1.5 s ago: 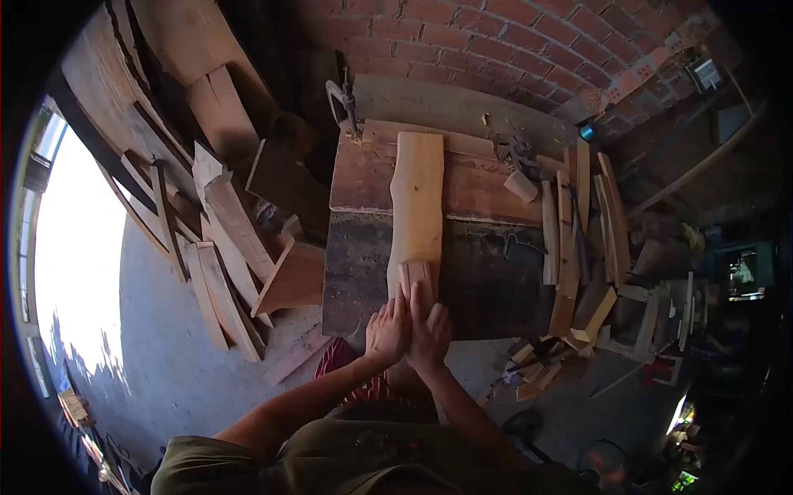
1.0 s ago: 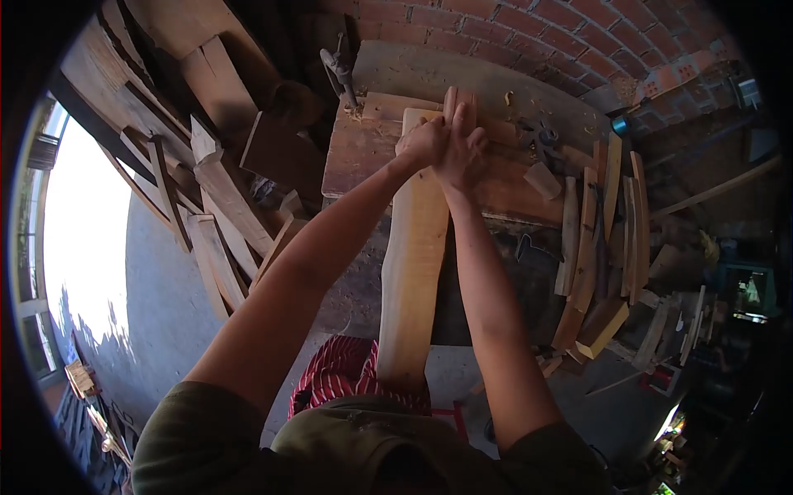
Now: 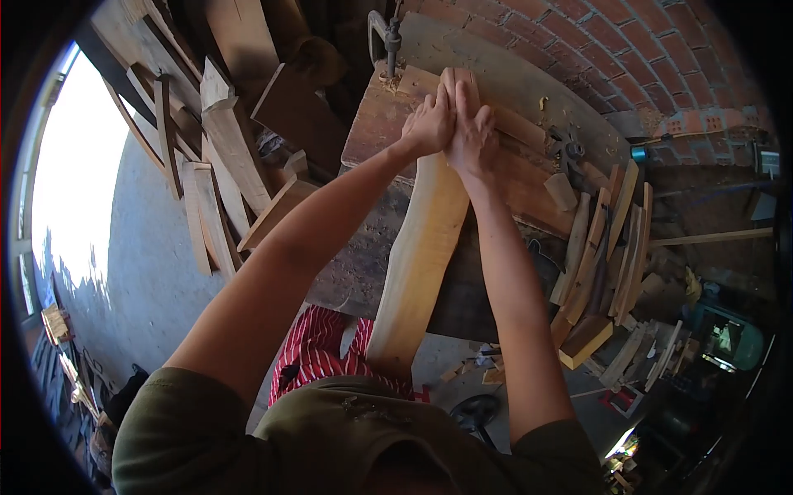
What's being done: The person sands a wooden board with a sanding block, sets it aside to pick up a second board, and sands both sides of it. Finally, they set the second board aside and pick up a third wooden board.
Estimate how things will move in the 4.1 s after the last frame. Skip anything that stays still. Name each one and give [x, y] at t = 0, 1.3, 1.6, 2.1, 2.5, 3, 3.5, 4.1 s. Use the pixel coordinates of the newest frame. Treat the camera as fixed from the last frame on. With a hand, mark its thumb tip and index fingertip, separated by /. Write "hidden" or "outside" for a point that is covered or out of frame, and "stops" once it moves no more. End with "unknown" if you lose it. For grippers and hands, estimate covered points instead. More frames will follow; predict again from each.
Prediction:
wooden sanding block: [461, 99] [490, 137] [412, 284] [459, 98] [453, 188] [468, 184] [479, 160] [449, 162]
left hand: [456, 110]/[438, 86] [477, 146]/[469, 119] [400, 305]/[389, 266] [450, 106]/[437, 81] [436, 204]/[429, 168] [452, 201]/[444, 163] [463, 171]/[456, 143] [437, 182]/[425, 149]
right hand: [448, 123]/[463, 87] [464, 155]/[492, 125] [400, 310]/[411, 281] [443, 117]/[460, 85] [434, 218]/[456, 182] [449, 211]/[472, 174] [457, 183]/[479, 153] [435, 191]/[448, 154]

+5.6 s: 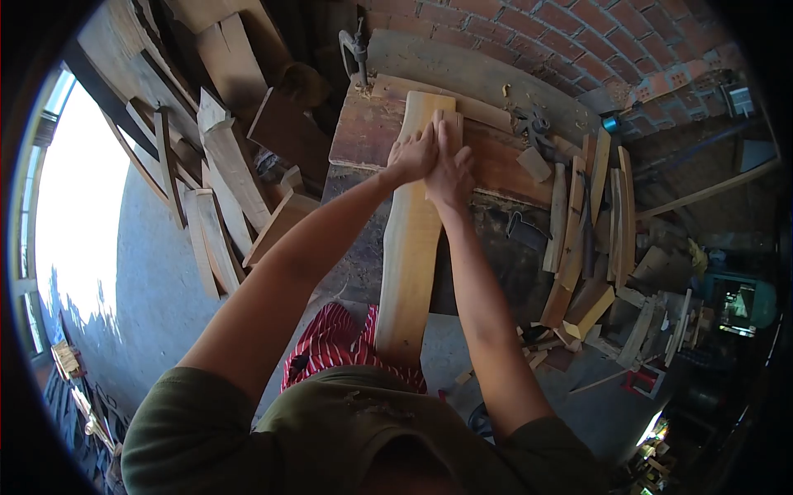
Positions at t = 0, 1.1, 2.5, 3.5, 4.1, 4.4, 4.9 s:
wooden sanding block: [449, 137] [422, 166] [444, 269] [475, 278] stops
yellow wavy-edged board: [413, 238] [413, 238] [413, 238] [404, 327] [399, 269] [397, 276] [428, 281]
left hand: [436, 145]/[428, 124] [411, 182]/[399, 155] [420, 301]/[419, 267] [350, 346]/[359, 339] [337, 356]/[344, 347] [335, 349]/[343, 341] [414, 355]/[418, 350]
right hand: [429, 157]/[445, 124] [411, 188]/[415, 154] [425, 296]/[446, 266] [407, 402]/[393, 368] [399, 347]/[396, 343] [403, 355]/[398, 353] [447, 373]/[444, 375]

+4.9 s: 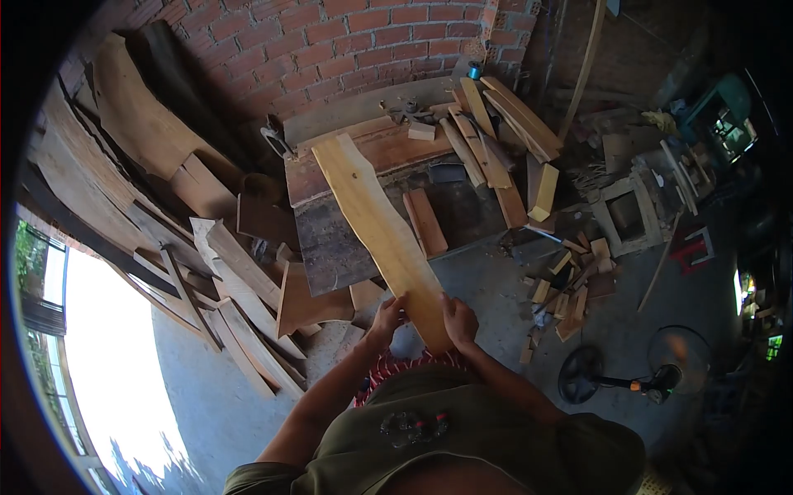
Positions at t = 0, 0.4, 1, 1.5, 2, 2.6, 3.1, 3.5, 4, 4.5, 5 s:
yellow wavy-edged board: [384, 235] [485, 177] [500, 132] [499, 121] stops
grey-brown straight board: [260, 350] [260, 350] [260, 350] [260, 350] [260, 350] [260, 350] [260, 350] [260, 350] [247, 318] [258, 358] [251, 397]
left hand: [404, 292]/[412, 295] [434, 286]/[438, 286] [382, 326]/[384, 325] [359, 352]/[362, 351] [313, 361]/[318, 360] [226, 253]/[212, 255] [255, 309]/[250, 309] [241, 315]/[226, 317] [234, 305]/[216, 296] [235, 335]/[229, 339] [225, 397]/[225, 394]
right hand: [442, 295]/[450, 308] [524, 228]/[522, 240] [535, 161]/[534, 165] [444, 190]/[440, 176] [283, 260]/[281, 253] [281, 253]/[283, 250] [279, 253]/[283, 251] [283, 252]/[291, 250] [279, 256]/[291, 252] [282, 252]/[287, 250] [283, 254]/[285, 250]

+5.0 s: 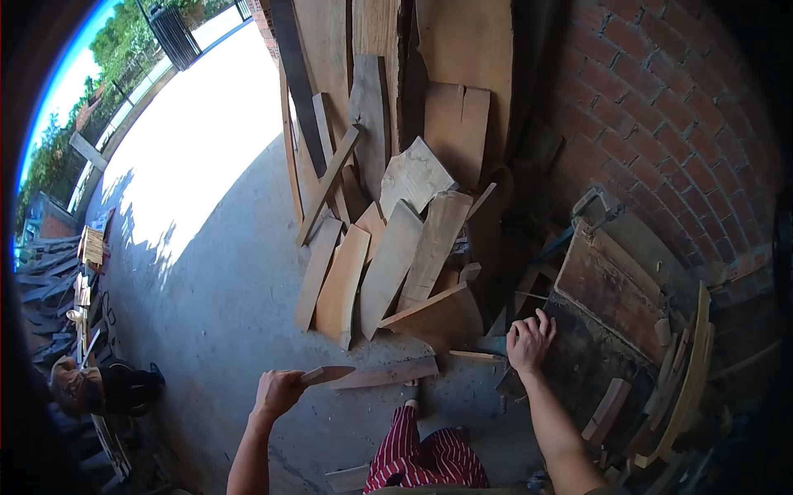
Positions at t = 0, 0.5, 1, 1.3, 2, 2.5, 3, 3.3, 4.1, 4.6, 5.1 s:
wooden sanding block: [606, 411] [606, 411] [606, 411] [606, 411] [606, 411] [610, 404] [579, 422] [571, 400] [616, 302] [592, 377] [636, 285]
grey-brown straight board: [316, 376] [388, 486] [576, 414] [579, 399] [578, 397] [626, 362] stops
right hand: [514, 329]/[517, 325] outside/[508, 477] [577, 467]/[562, 473] [575, 437]/[563, 441] [565, 419]/[578, 419] [593, 422]/[625, 410] [560, 442]/[598, 427] [556, 428]/[588, 407] [609, 324]/[632, 303] [576, 401]/[605, 376] [631, 299]/[652, 282]

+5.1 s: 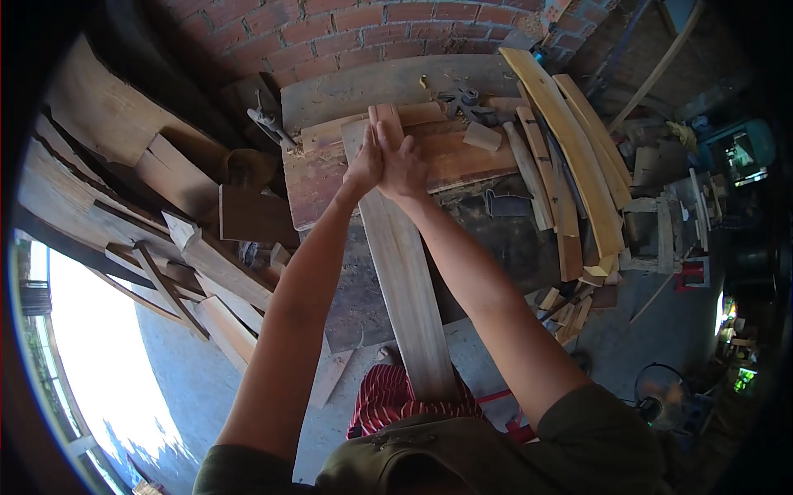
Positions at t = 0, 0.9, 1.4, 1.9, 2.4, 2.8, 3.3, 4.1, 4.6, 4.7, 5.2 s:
wooden sanding block: [389, 134] [386, 125] [400, 262] [352, 140] [404, 264] [386, 196] [406, 255] [404, 191] [446, 263] [444, 275] [445, 272]
grey-brown straight board: [403, 266] [403, 266] [403, 266] [403, 266] [403, 266] [403, 266] [403, 266] [403, 266] [399, 275] [401, 282] [402, 266]
left hand: [381, 143]/[371, 122] [378, 137]/[366, 127] [397, 289]/[373, 261] [348, 154]/[330, 138] [403, 292]/[378, 263] [382, 220]/[360, 196] [406, 284]/[382, 257] [391, 216]/[367, 188] [382, 266]/[359, 246] [383, 269]/[361, 248] [382, 254]/[362, 234]
right hand: [377, 161]/[386, 121] [374, 157]/[380, 119] [399, 304]/[395, 261] [354, 169]/[343, 134] [404, 305]/[399, 266] [384, 234]/[376, 195] [400, 297]/[401, 258] [397, 230]/[405, 185] [436, 292]/[454, 256] [434, 302]/[454, 267] [435, 299]/[453, 262]

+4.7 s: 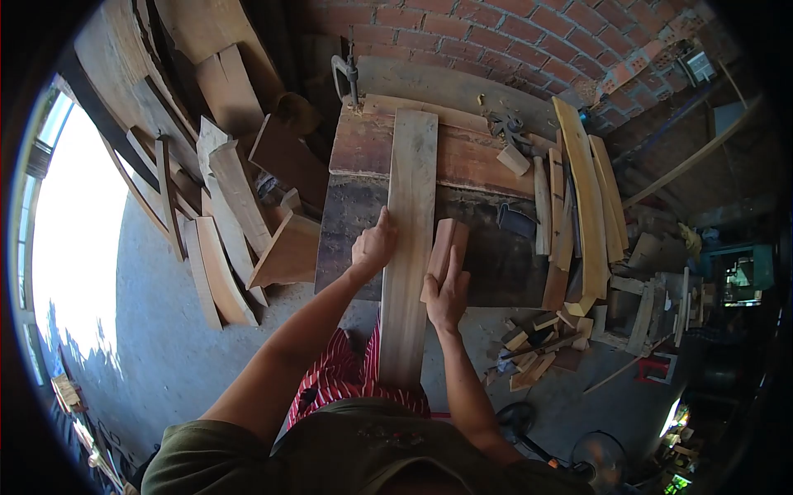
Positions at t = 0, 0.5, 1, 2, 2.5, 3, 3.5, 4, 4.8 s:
wooden sanding block: [446, 256] [447, 255] [421, 269] [413, 252] [407, 102] [412, 282] [438, 132] [408, 312] [407, 216]
left hand: [395, 231]/[382, 208] [398, 219]/[386, 198] [418, 278]/[404, 243] [419, 273]/[396, 230] [411, 109]/[391, 98] [415, 305]/[394, 262] [444, 142]/[426, 107] [409, 339]/[389, 294] [410, 238]/[391, 192]
right hand: [430, 276]/[458, 250] [431, 273]/[459, 246] [407, 300]/[420, 267] [394, 289]/[415, 277] [390, 122]/[410, 111] [392, 318]/[412, 310] [415, 156]/[437, 149] [390, 351]/[409, 345] [389, 251]/[407, 244]

